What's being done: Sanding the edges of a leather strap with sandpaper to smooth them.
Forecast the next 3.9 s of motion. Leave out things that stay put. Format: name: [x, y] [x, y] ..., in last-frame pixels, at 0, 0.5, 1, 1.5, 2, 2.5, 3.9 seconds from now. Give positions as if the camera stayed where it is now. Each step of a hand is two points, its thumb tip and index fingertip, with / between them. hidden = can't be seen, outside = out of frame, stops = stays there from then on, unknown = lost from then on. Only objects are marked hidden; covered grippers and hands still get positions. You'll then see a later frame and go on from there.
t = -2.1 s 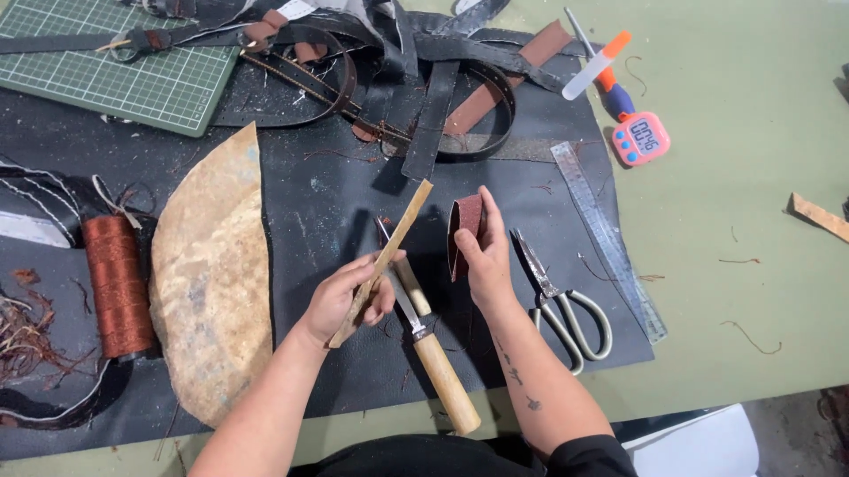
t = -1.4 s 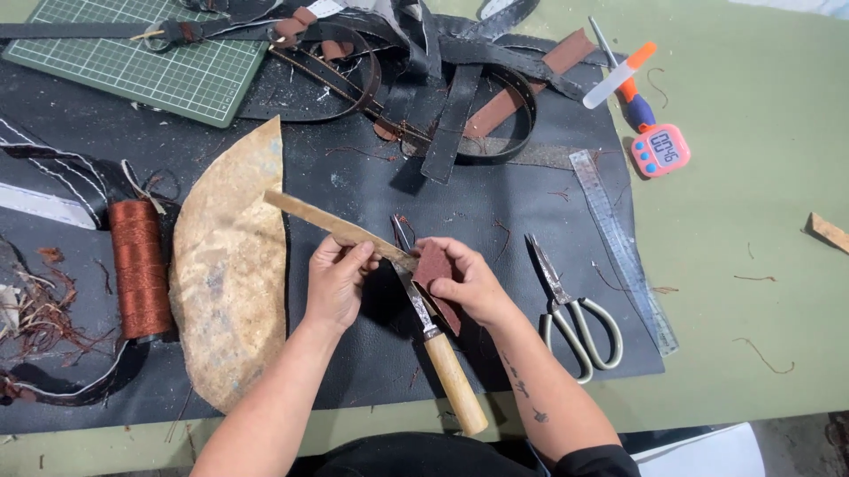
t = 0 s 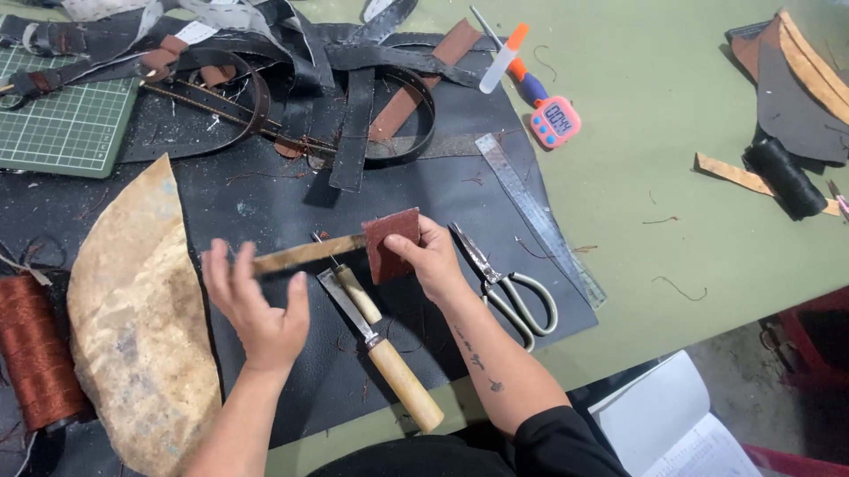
narrow tan leather strip: [321, 249] [349, 280] [349, 286] [337, 281] [321, 262] [313, 256] [338, 277]
folded reddish-brown sandpaper: [393, 245] [399, 239] [386, 244] [348, 258] [393, 235] [375, 247] [349, 257]
left hand: [299, 272]/[253, 245] [338, 299]/[336, 305] [340, 306]/[346, 309] [337, 306]/[351, 289] [304, 282]/[328, 262] [300, 285]/[323, 256] [343, 308]/[348, 268]
right hand: [381, 236]/[387, 228] [395, 227]/[407, 203] [379, 244]/[392, 201] [339, 287]/[353, 227] [391, 233]/[402, 194] [372, 246]/[395, 199] [341, 283]/[354, 224]

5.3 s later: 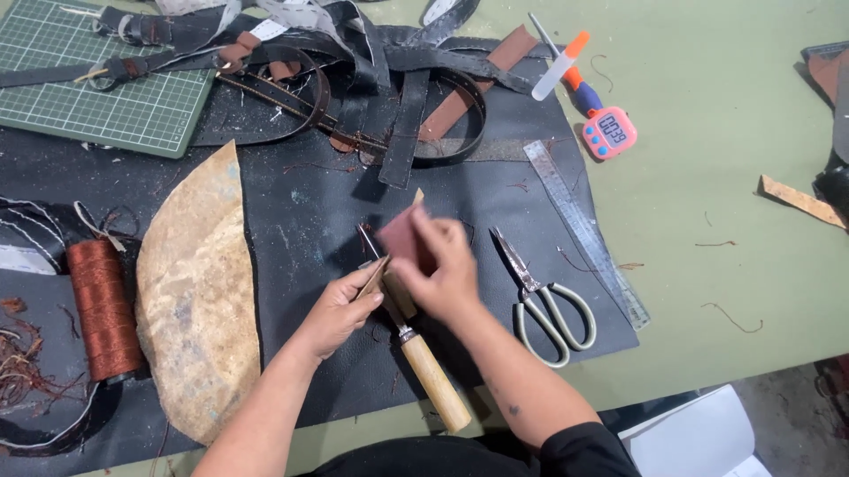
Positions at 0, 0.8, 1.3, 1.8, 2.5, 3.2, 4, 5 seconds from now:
narrow tan leather strip: [381, 269] [379, 259] [382, 248] [374, 230] [376, 258] [380, 256] [384, 268] [388, 274]
folded reddish-brown sandpaper: [405, 241] [452, 223] [412, 236] [386, 259] [395, 253] [408, 240] [406, 245] [419, 237]
left hand: [384, 298]/[394, 263] [368, 274]/[381, 257] [372, 279]/[374, 248] [361, 276]/[363, 244] [370, 283]/[372, 248] [374, 290]/[375, 252] [380, 296]/[383, 255] [381, 301]/[389, 262]
right hand: [391, 268]/[414, 213] [443, 232]/[474, 189] [392, 262]/[424, 202] [379, 282]/[400, 221] [383, 276]/[407, 217] [391, 266]/[416, 208] [391, 267]/[417, 209] [400, 261]/[426, 203]

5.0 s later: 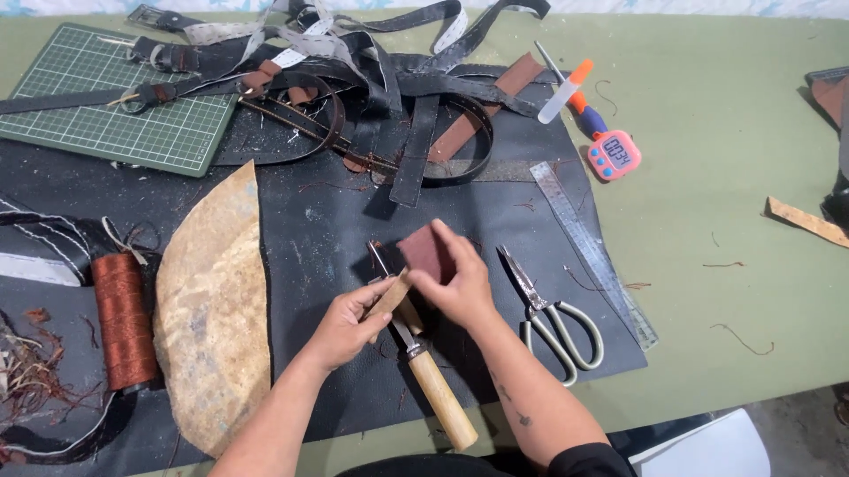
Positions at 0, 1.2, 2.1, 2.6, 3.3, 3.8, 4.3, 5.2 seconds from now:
folded reddish-brown sandpaper: [427, 254] [452, 246] [425, 255] [411, 265] [409, 267] [423, 257] [412, 265] [396, 283]
right hand: [409, 278]/[434, 221] [430, 258]/[473, 205] [403, 280]/[435, 215] [390, 296]/[417, 227] [392, 295]/[416, 228] [399, 284]/[430, 218] [390, 298]/[417, 228] [382, 311]/[405, 240]

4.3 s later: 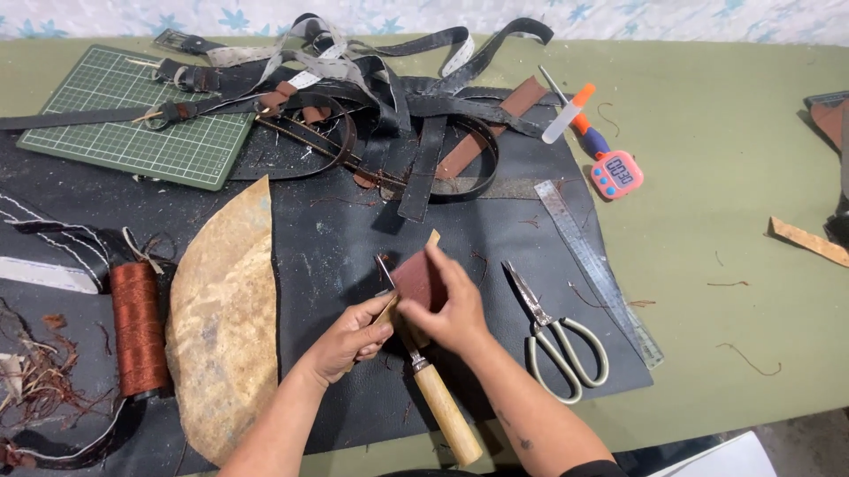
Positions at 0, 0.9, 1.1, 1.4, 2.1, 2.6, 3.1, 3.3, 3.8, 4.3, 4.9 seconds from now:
folded reddish-brown sandpaper: [419, 281] [403, 298] [426, 275] [413, 287] [407, 292] [410, 291] [433, 271] [418, 284] [440, 270] [424, 292] [425, 292]
left hand: [392, 325]/[405, 302] [393, 323]/[403, 310] [396, 325]/[408, 299] [395, 324]/[406, 305] [396, 325]/[404, 319] [395, 323]/[405, 320] [383, 301]/[394, 287] [381, 303]/[394, 283] [385, 313]/[397, 286] [379, 305]/[392, 296] [385, 313]/[395, 289]
right hand: [397, 312]/[425, 245] [389, 325]/[413, 256] [403, 304]/[434, 239] [397, 313]/[423, 247] [392, 316]/[420, 250] [395, 316]/[421, 249] [419, 302]/[448, 238] [400, 313]/[427, 246] [415, 288]/[457, 227] [418, 290]/[420, 261] [417, 288]/[417, 272]

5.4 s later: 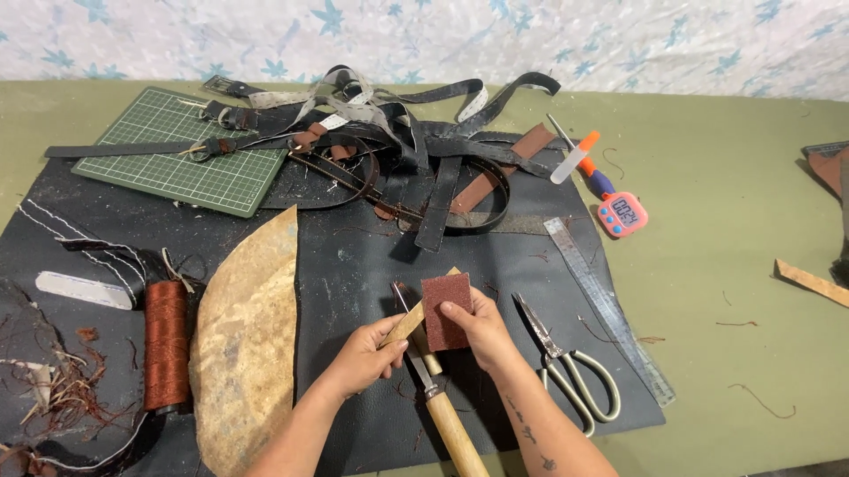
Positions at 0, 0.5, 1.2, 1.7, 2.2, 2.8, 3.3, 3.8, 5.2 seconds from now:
folded reddish-brown sandpaper: [447, 311] [434, 323] [437, 320] [428, 328] [432, 325] [451, 307] [446, 311] [445, 312] [439, 315]
left hand: [404, 344]/[414, 314] [404, 350]/[415, 320] [407, 352]/[423, 331] [408, 353]/[423, 344] [409, 354]/[424, 343] [409, 351]/[423, 333] [411, 349]/[423, 328] stops
right hand: [441, 306]/[438, 294] [430, 316]/[427, 306] [430, 315]/[427, 303] [426, 320]/[424, 311] [430, 318]/[429, 311] [446, 302]/[447, 292] [440, 307]/[443, 300] [440, 307]/[444, 302] [433, 310]/[437, 302]

